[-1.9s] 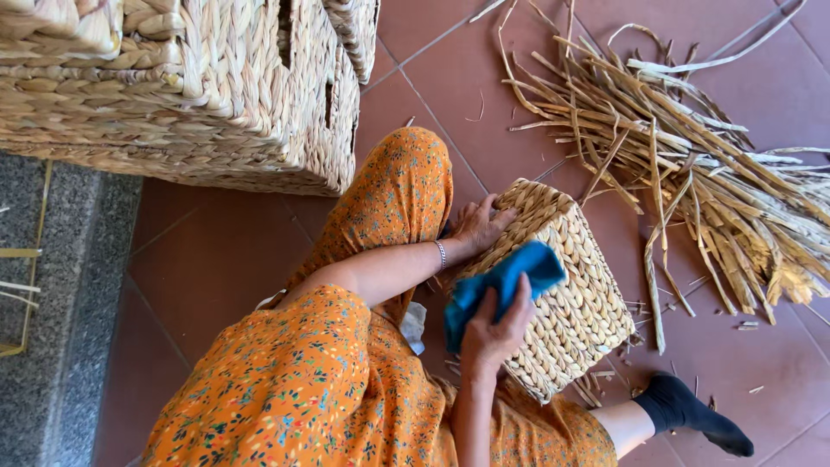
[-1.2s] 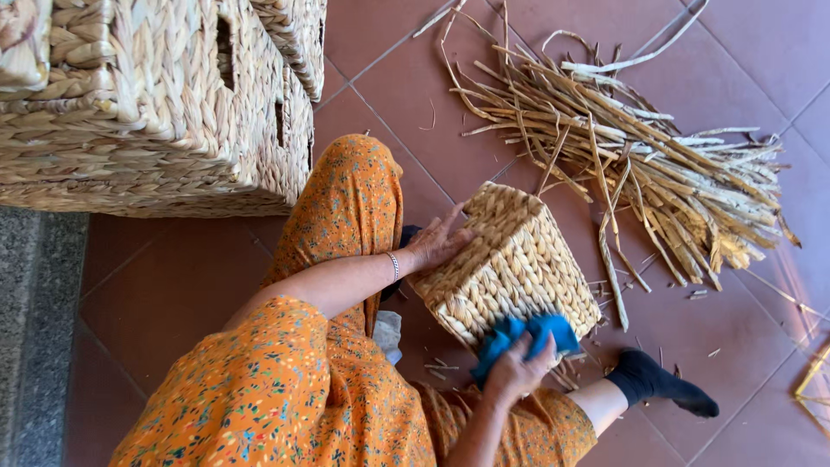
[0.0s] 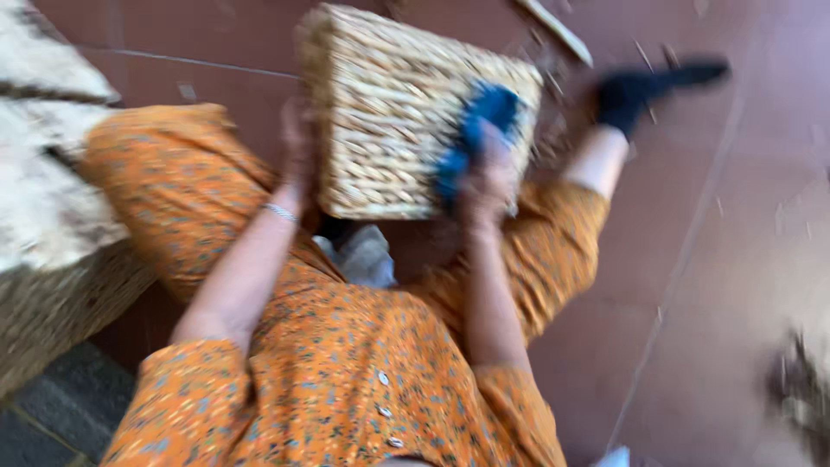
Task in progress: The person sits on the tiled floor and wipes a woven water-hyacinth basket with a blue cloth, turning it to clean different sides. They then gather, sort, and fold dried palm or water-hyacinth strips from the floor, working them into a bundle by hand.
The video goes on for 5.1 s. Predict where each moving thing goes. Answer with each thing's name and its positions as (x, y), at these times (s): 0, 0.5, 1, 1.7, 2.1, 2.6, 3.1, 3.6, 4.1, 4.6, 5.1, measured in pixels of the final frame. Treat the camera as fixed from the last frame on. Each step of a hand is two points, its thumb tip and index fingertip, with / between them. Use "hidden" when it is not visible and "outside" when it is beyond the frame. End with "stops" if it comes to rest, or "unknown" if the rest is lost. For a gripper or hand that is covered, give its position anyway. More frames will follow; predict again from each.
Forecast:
small woven water-hyacinth basket: (415, 117) (443, 109) (429, 109) (414, 146) (412, 158) (410, 154) (417, 166) (405, 158) (403, 155) (397, 149) (423, 133)
blue cloth: (473, 136) (385, 59) (549, 127) (497, 164) (361, 165) (525, 170) (342, 114) (478, 179) (484, 171) (518, 152) (552, 171)
left hand: (308, 99)/(307, 83) (320, 75)/(310, 75) (332, 77)/(320, 75) (311, 110)/(319, 98) (298, 115)/(318, 106) (300, 118)/(312, 107) (306, 126)/(314, 108) (293, 127)/(315, 114) (284, 105)/(323, 106) (289, 104)/(318, 103) (295, 108)/(336, 91)
right hand: (476, 158)/(483, 127) (375, 75)/(381, 35) (542, 115)/(568, 103) (492, 172)/(513, 150) (361, 212)/(361, 180) (521, 167)/(547, 150) (384, 109)/(378, 75) (470, 175)/(500, 159) (477, 182)/(505, 158) (537, 129)/(549, 115) (574, 155)/(589, 140)

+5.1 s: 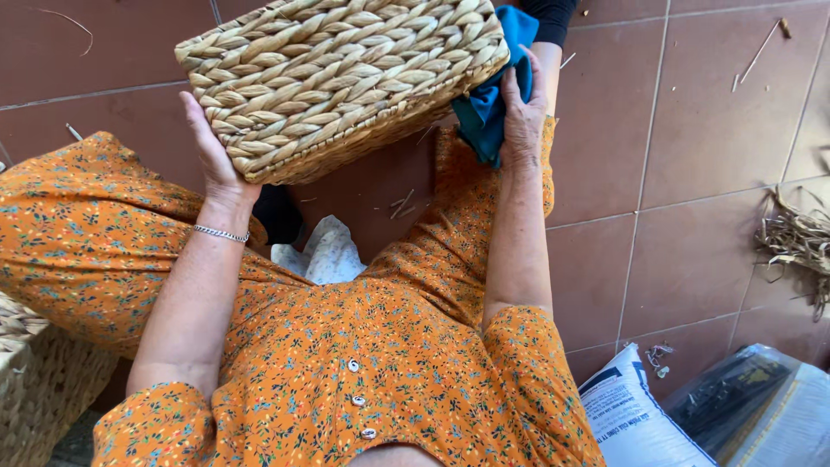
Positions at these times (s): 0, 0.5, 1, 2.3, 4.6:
small woven water-hyacinth basket: (344, 84) (356, 109) (342, 113) (369, 124) (369, 124)
blue cloth: (495, 88) (382, 108) (405, 78) (333, 149) (333, 149)
black metal scissors: hidden hidden hidden (505, 141) (449, 137)
left hand: (186, 95)/(230, 63) (239, 136)/(234, 119) (219, 135)/(225, 117) (297, 240)/(309, 243) (401, 54)/(400, 50)
right hand: (510, 64)/(523, 42) (361, 132)/(340, 94) (372, 67)/(377, 34) (489, 154)/(501, 154) (445, 139)/(453, 120)

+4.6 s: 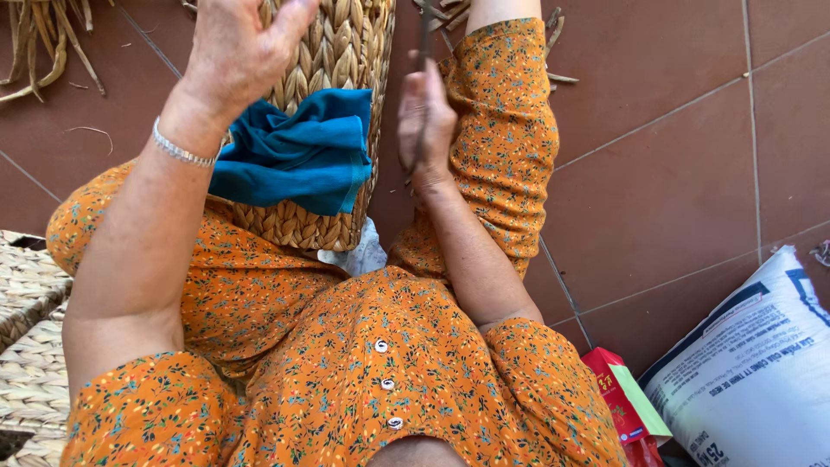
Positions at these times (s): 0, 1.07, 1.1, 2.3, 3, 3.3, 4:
small woven water-hyacinth basket: (311, 104) (311, 104) (311, 104) (311, 104) (311, 104) (311, 104) (318, 49)
blue cloth: (296, 153) (210, 196) (201, 199) (353, 117) (296, 149) (302, 128) (343, 168)
left hand: (303, 8)/(301, 3) (182, 205)/(187, 176) (158, 200)/(167, 171) (304, 173)/(287, 154) (305, 217)/(311, 195) (296, 177)/(259, 157) (288, 148)/(305, 153)
right hand: (413, 78)/(424, 47) (570, 101)/(581, 97) (574, 99)/(585, 95) (424, 65)/(406, 40) (322, 211)/(280, 175) (347, 164)/(304, 157) (370, 194)/(335, 191)

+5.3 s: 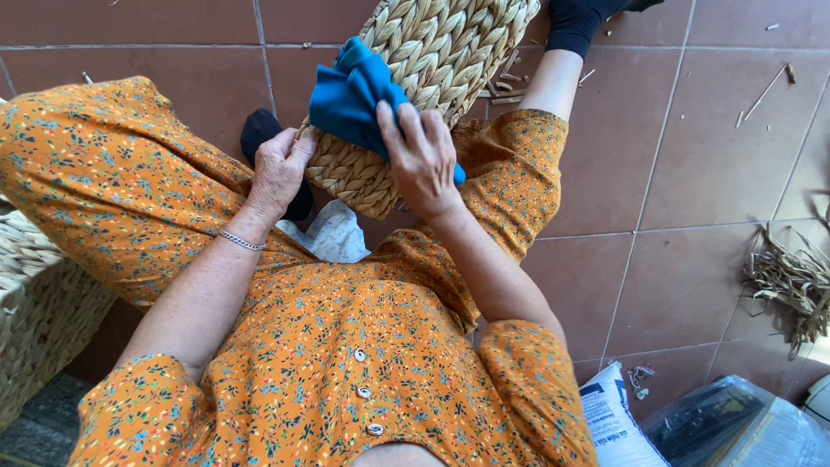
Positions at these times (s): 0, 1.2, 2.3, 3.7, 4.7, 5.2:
small woven water-hyacinth basket: (409, 91) (424, 120) (463, 117) (412, 131) (354, 128) (354, 125)
blue cloth: (363, 104) (413, 52) (536, 143) (339, 197) (376, 129) (339, 201)
left hand: (313, 131)/(310, 150) (303, 130)/(312, 126) outside/(404, 28) (299, 114)/(329, 139) (299, 108)/(310, 125) (298, 108)/(306, 116)
right hand: (385, 133)/(382, 99) (457, 78)/(441, 51) (540, 177)/(531, 169) (375, 247)/(356, 218) (429, 155)/(419, 130) (378, 232)/(360, 213)

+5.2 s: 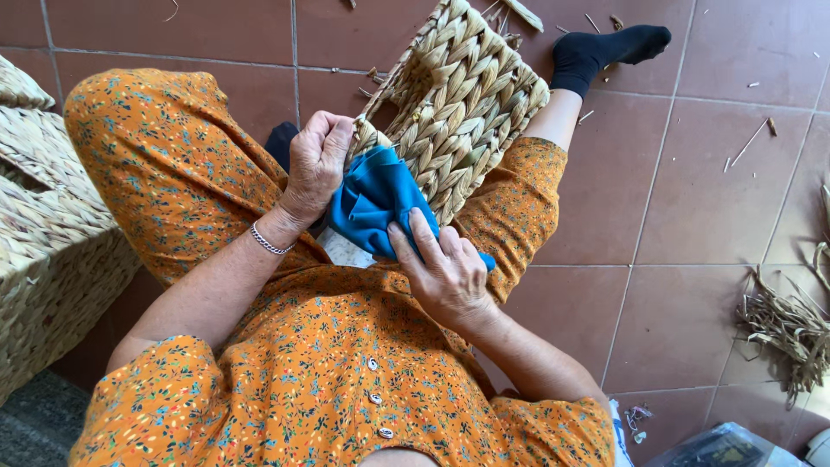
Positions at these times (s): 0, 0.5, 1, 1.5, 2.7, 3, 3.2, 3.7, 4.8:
small woven water-hyacinth basket: (447, 117) (428, 138) (416, 126) (458, 142) (438, 116) (426, 137) (416, 126) (431, 109) outside
blue cloth: (383, 205) (446, 101) (456, 246) (640, 206) (361, 181) (450, 66) (530, 36) (428, 93) (487, 120)
left hand: (348, 122)/(351, 130) (338, 123)/(354, 135) (347, 34)/(371, 58) (414, 71)/(427, 86) (333, 131)/(337, 150) (339, 130)/(344, 144) (336, 129)/(344, 147) (348, 130)/(337, 150) outside
right hand: (414, 238)/(401, 217) (461, 163)/(461, 132) (477, 275)/(476, 253) (615, 238)/(641, 220) (383, 223)/(370, 202) (486, 93)/(473, 75) (544, 53)/(535, 10) (464, 124)/(447, 104) (508, 125)/(480, 119)

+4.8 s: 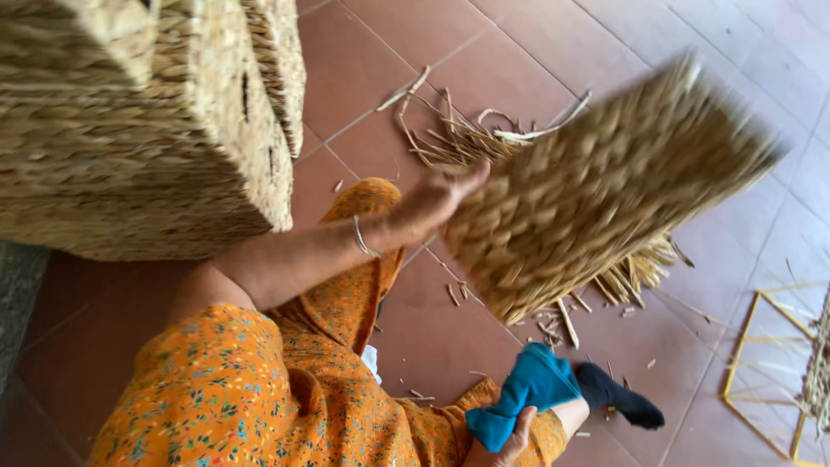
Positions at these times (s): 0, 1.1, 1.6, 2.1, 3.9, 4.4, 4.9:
small woven water-hyacinth basket: (603, 195) hidden hidden (78, 34) hidden hidden hidden
blue cloth: (525, 393) (508, 369) (508, 368) (510, 381) outside outside outside
right hand: (538, 409)/(520, 389) (523, 375)/(521, 357) (518, 374)/(517, 360) (516, 394)/(517, 381) outside outside outside

